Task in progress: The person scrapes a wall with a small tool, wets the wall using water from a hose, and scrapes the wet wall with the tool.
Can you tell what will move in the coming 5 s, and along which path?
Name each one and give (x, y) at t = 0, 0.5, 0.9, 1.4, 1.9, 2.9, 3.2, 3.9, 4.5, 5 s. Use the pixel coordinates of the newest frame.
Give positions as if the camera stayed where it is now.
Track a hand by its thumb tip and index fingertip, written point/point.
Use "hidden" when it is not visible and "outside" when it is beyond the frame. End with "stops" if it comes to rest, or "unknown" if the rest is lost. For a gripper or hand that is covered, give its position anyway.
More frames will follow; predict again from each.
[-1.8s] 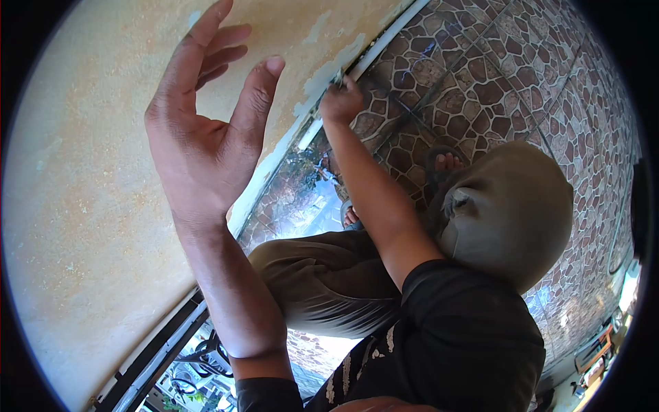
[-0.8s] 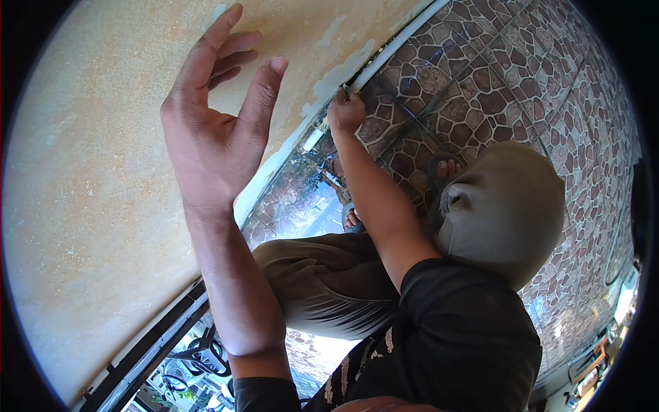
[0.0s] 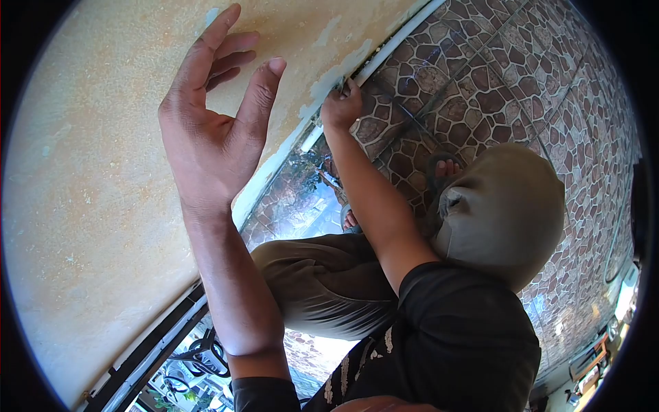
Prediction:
small scrub brush: (341, 88) (352, 68) (356, 64) (346, 82) (310, 126) (298, 133) (292, 143) (282, 153) (305, 109) (290, 123)
left hand: (282, 67)/(252, 15) (282, 59)/(251, 11) (285, 57)/(262, 12) (294, 49)/(267, 5) (241, 87)/(206, 40) (246, 116)/(219, 73) (246, 110)/(219, 69) (243, 104)/(215, 62) (222, 113)/(200, 86) (205, 115)/(178, 82)
right hand: (336, 86)/(342, 80) (353, 68)/(359, 61) (359, 63)/(363, 58) (342, 80)/(354, 69) (310, 124)/(323, 107) (296, 122)/(298, 126) (292, 135)/(295, 133) (285, 139)/(290, 133) (306, 107)/(310, 104) (290, 122)/(296, 117)

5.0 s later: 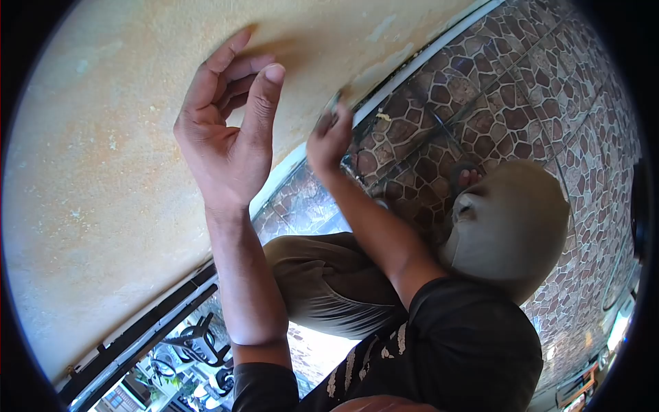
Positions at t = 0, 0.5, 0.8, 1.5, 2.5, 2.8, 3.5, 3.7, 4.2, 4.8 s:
small scrub brush: (329, 111) (316, 130) (369, 71) (378, 68) (342, 126) (342, 125) (359, 112) (351, 124) (358, 112) (360, 110)
left hand: (277, 73)/(250, 35) (295, 64)/(265, 27) (299, 73)/(277, 34) (376, 43)/outside (367, 33)/outside (352, 38)/outside (345, 52)/(319, 6) (348, 45)/outside (342, 49)/(321, 3) (333, 50)/(312, 4)
right hand: (329, 111)/(335, 107) (312, 129)/(320, 123) (365, 74)/(376, 63) (380, 68)/(386, 59) (340, 121)/(344, 116) (350, 114)/(353, 108) (362, 106)/(363, 100) (348, 125)/(354, 116) (360, 102)/(360, 104) (359, 105)/(363, 101)

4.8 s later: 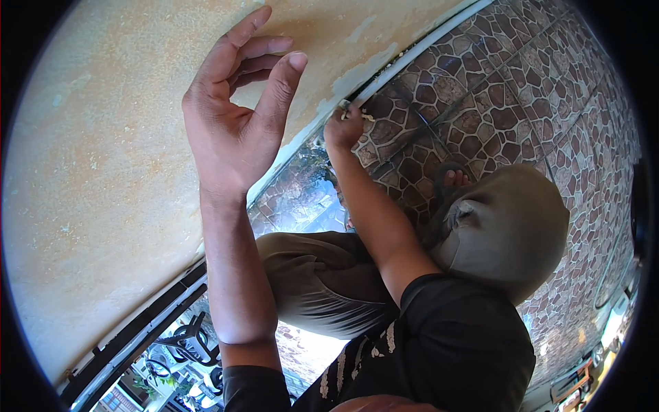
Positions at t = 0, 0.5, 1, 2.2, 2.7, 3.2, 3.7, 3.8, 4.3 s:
small scrub brush: (343, 111) (340, 111) (341, 114) (303, 136) (319, 118) (338, 114) (356, 121) (360, 123) (387, 136)
left hand: (297, 61)/(275, 14) (326, 58)/(300, 13) (324, 53)/(304, 9) (298, 42)/(264, 2) (382, 97)/(361, 37) (404, 121)/(399, 74) (451, 106)/(460, 44) (446, 86)/(448, 29) (404, 143)/(350, 69)
right hand: (342, 106)/(346, 102) (337, 107)/(338, 105) (338, 108)/(340, 108) (301, 129)/(305, 127) (322, 125)/(327, 123) (350, 122)/(352, 120) (358, 116)/(359, 115) (360, 113)/(360, 113) (433, 118)/(427, 118)

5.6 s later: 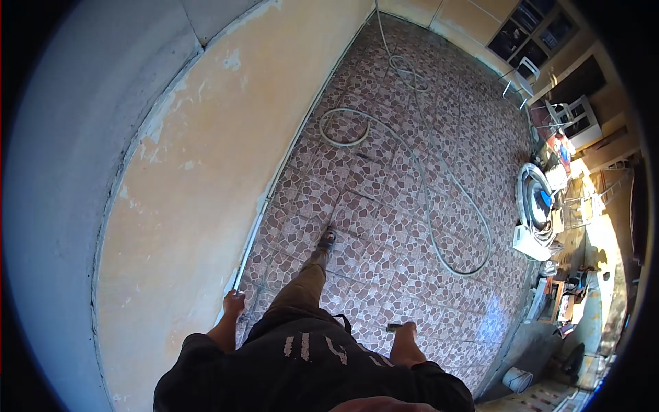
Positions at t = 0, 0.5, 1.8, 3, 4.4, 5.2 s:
small scrub brush: (396, 328) (455, 283) (487, 146) (444, 56) (373, 34) hidden
left hand: (244, 295)/(235, 292) (316, 165)/(308, 163) (379, 66)/(371, 70) (385, 77)/(378, 85) (349, 117)/(346, 120) (344, 102)/(342, 105)
right hand: (396, 328)/(401, 328) (457, 280)/(457, 283) (483, 145)/(491, 150) (442, 51)/(442, 53) (372, 28)/(370, 33) outside

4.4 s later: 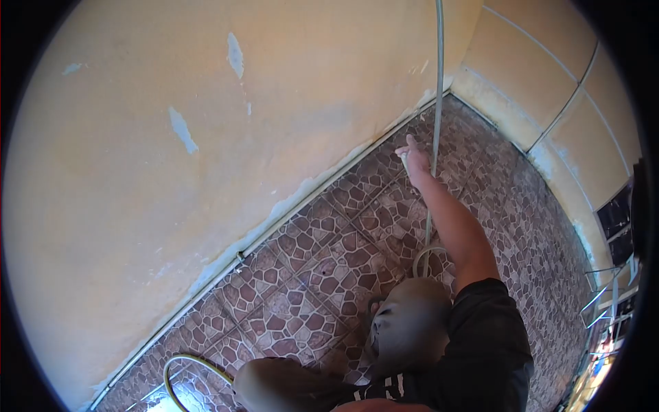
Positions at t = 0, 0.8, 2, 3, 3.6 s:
long pale garden hose: (185, 358) (196, 364) (208, 340) (216, 321) (231, 329)
left hand: (223, 382)/(218, 381) (204, 365)/(203, 366) (239, 244)/(233, 244) (256, 224)/(249, 223) (280, 242)/(272, 240)
right hand: (406, 140)/(397, 153) (433, 24)/(440, 36) outside outside (332, 180)/(344, 188)

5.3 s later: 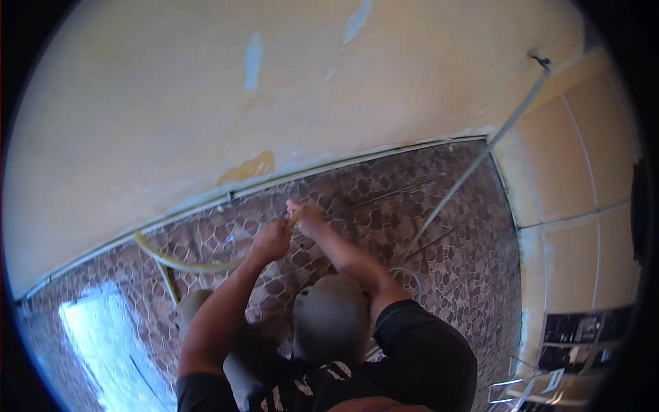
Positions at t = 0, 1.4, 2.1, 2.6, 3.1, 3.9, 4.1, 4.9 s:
long pale garden hose: (206, 268) (210, 262) (197, 266) (199, 270) (206, 267) (202, 268) (202, 267) (244, 258)
left hand: (289, 230)/(286, 224) (295, 226)/(291, 220) (282, 228)/(278, 222) (272, 223)/(266, 217) (273, 220)/(268, 215) (271, 221)/(266, 215) (271, 220)/(266, 215) (316, 225)/(300, 202)
right hand: (287, 206)/(291, 210) (363, 166)/(353, 171) (551, 62)/(555, 68) (546, 60)/(549, 69) (549, 56)/(548, 59) (550, 60)/(548, 62) (544, 58)/(542, 59) (339, 163)/(332, 165)

